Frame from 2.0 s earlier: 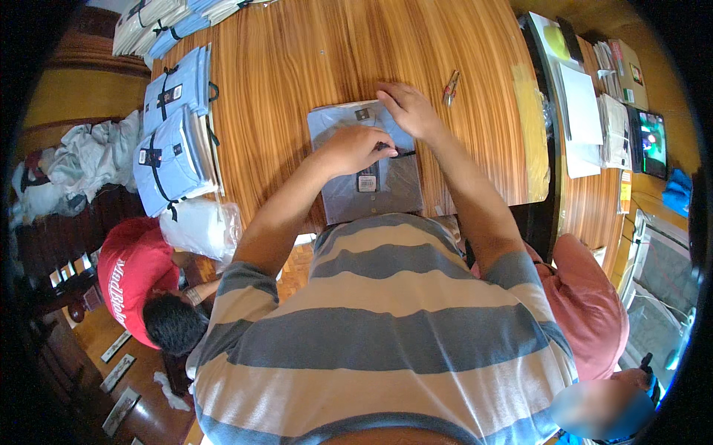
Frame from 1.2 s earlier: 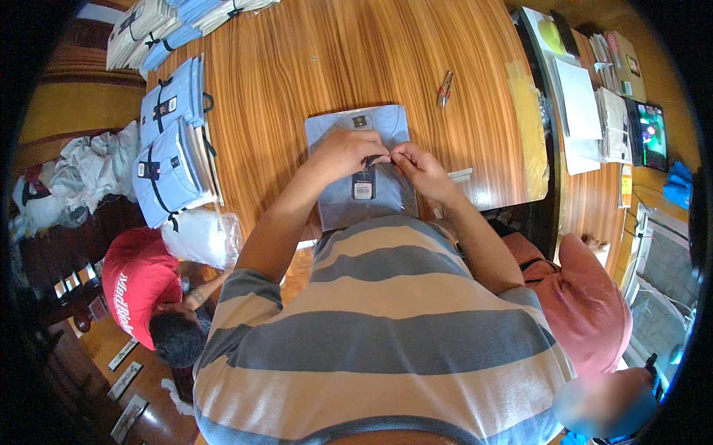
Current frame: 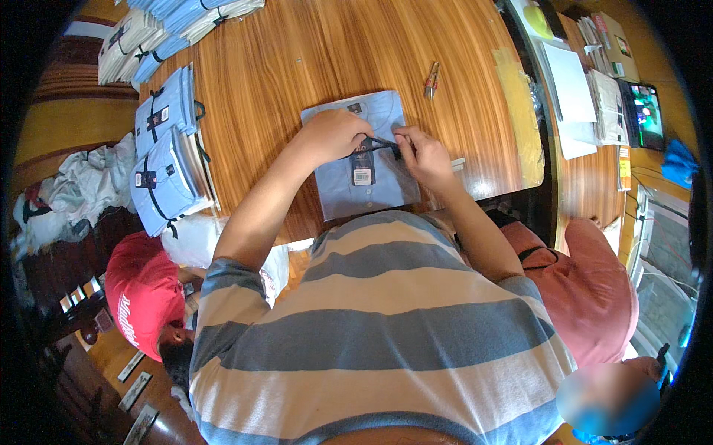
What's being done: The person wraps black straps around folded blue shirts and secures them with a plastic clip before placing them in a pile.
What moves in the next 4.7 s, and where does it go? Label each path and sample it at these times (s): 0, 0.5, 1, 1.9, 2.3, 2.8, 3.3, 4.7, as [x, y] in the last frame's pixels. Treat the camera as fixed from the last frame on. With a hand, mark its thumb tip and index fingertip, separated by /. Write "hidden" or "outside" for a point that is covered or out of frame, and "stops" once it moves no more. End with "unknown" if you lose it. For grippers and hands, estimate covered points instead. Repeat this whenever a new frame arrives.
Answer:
black strap: [379, 144] [383, 146] [410, 139] [401, 147] [406, 146] [415, 143] [412, 147] [405, 150]
left hand: [364, 140]/[369, 136] [356, 129]/[352, 127] [406, 134]/[406, 128] [401, 121]/[406, 123] [407, 137]/[407, 132] [412, 137]/[411, 135] [409, 136]/[406, 140] [404, 154]/[406, 146]
right hand: [398, 141]/[402, 139] [416, 156]/[416, 140] [411, 141]/[414, 139] [422, 162]/[422, 155] [410, 142]/[413, 143] [421, 142]/[425, 135] [433, 166]/[433, 162] [407, 161]/[407, 152]

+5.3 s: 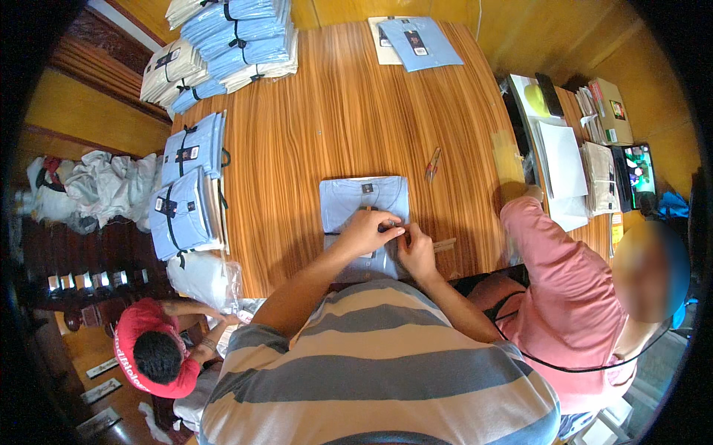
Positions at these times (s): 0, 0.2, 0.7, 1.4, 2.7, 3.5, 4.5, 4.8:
packaged folded blue shirts: [365, 227] [365, 227] [365, 227] [365, 227] [298, 196] [181, 149] [181, 159] [181, 159]
black strap: [396, 228] [397, 229] [400, 229] [352, 229] [330, 172] [188, 134] [183, 144] [183, 144]
left hand: [398, 228]/[396, 222] [395, 225]/[393, 224] [396, 219]/[394, 218] [412, 226]/[406, 219] [262, 205]/[263, 193] [168, 154]/[176, 165] [297, 224]/[287, 204] [320, 316]/[320, 304]
right hand: [400, 234]/[403, 229] [400, 235]/[403, 231] [402, 241]/[407, 239] [403, 245]/[416, 240] [375, 176]/[370, 173] [351, 204]/[351, 183] [353, 200]/[356, 180] [349, 193]/[354, 172]

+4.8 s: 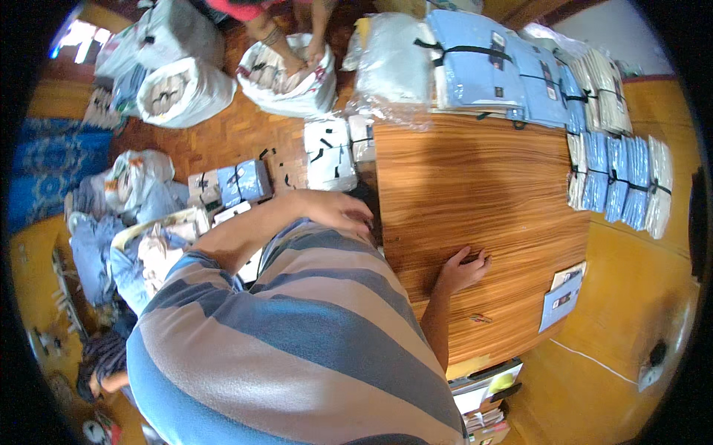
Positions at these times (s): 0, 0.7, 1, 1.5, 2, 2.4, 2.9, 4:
left hand: [363, 230]/[365, 217] [266, 259]/[262, 258] [291, 261]/[286, 253] [283, 263]/[280, 263] [273, 257]/[267, 252] [258, 245]/[256, 244] [230, 236]/[232, 237] [60, 343]/[50, 326]
right hand: [469, 248]/[485, 252] [472, 242]/[489, 245] [475, 242]/[491, 243] [475, 241]/[492, 244] [463, 252]/[479, 248] [263, 271]/[263, 242] [178, 229]/[195, 220] [309, 173]/[318, 172]

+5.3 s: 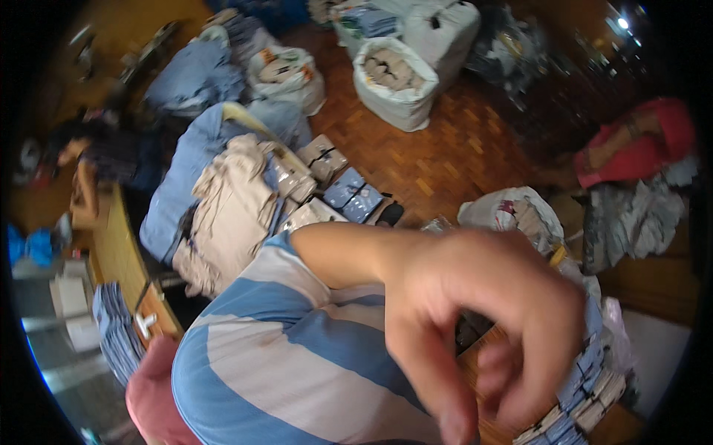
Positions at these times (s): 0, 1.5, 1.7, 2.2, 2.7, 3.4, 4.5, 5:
left hand: [448, 419]/[499, 394] [488, 79]/[489, 81] [477, 73]/[476, 75] [479, 79]/[478, 81] [470, 101]/[469, 104] [449, 121]/[454, 125] [490, 289]/[488, 301] [473, 371]/[476, 396]
right hand: [442, 307]/[438, 310] [499, 190]/[495, 194] [460, 196]/[453, 202] [379, 181]/[374, 187] [371, 177]/[366, 180] [351, 184]/[345, 187] [358, 198]/[354, 193] [357, 270]/[356, 265]

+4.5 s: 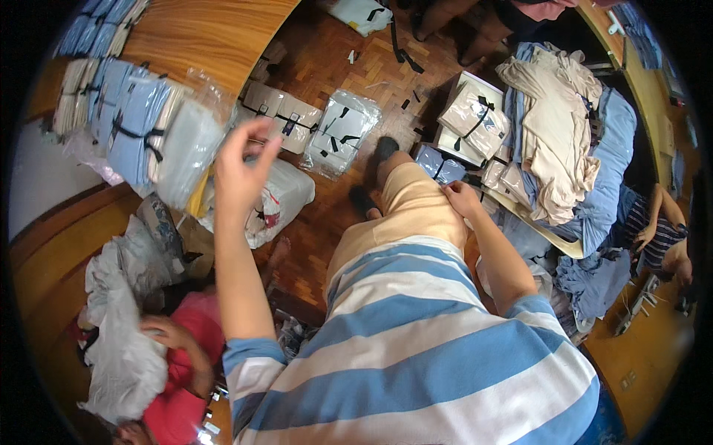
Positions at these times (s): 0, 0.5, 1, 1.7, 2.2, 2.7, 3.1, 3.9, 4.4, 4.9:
black strap: [399, 50] [399, 50] [401, 58] [404, 18] [395, 65] [302, 2] hidden outside [172, 23] [155, 11]
left hand: [275, 139]/[271, 122] [243, 33]/[225, 8] [98, 115]/[94, 121] [390, 76]/[410, 81] [386, 118]/[375, 130] [57, 192]/[60, 203] outside [107, 40]/[109, 45] [207, 45]/[201, 59] [221, 34]/[200, 46]
right hand: [445, 186]/[447, 189] [409, 101]/[411, 106] [398, 85]/[404, 85] [396, 154]/[406, 158] [353, 37]/[336, 59] [428, 10]/[433, 15] outside outside outside outside

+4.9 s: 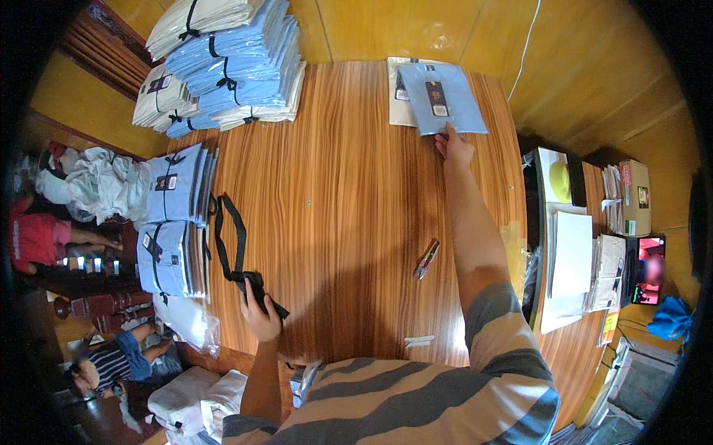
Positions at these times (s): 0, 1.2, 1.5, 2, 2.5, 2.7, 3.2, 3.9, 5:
black strap: [237, 239] [279, 316] [282, 304] [360, 331] [404, 266] [438, 260] [427, 285] [330, 318] [419, 269]
packaged folded blue shirts: [442, 99] [306, 314] [306, 314] [306, 314] [315, 303] [320, 306] [350, 299] [349, 313] [349, 313]
left hand: [264, 296]/[247, 282] [307, 386]/[331, 409] [253, 355]/[261, 349] [244, 312]/[246, 303] [266, 282]/[259, 273] [267, 287]/[266, 287] [293, 322]/[292, 321] [386, 344]/[389, 337] [380, 309]/[372, 298]
right hand: [447, 123]/[447, 127] [304, 370]/[329, 385] [302, 355]/[307, 351] [509, 290]/[529, 283] [313, 247]/[308, 237] [312, 265]/[311, 245] [373, 306]/[380, 289] [380, 308]/[395, 298] [382, 297]/[385, 292]

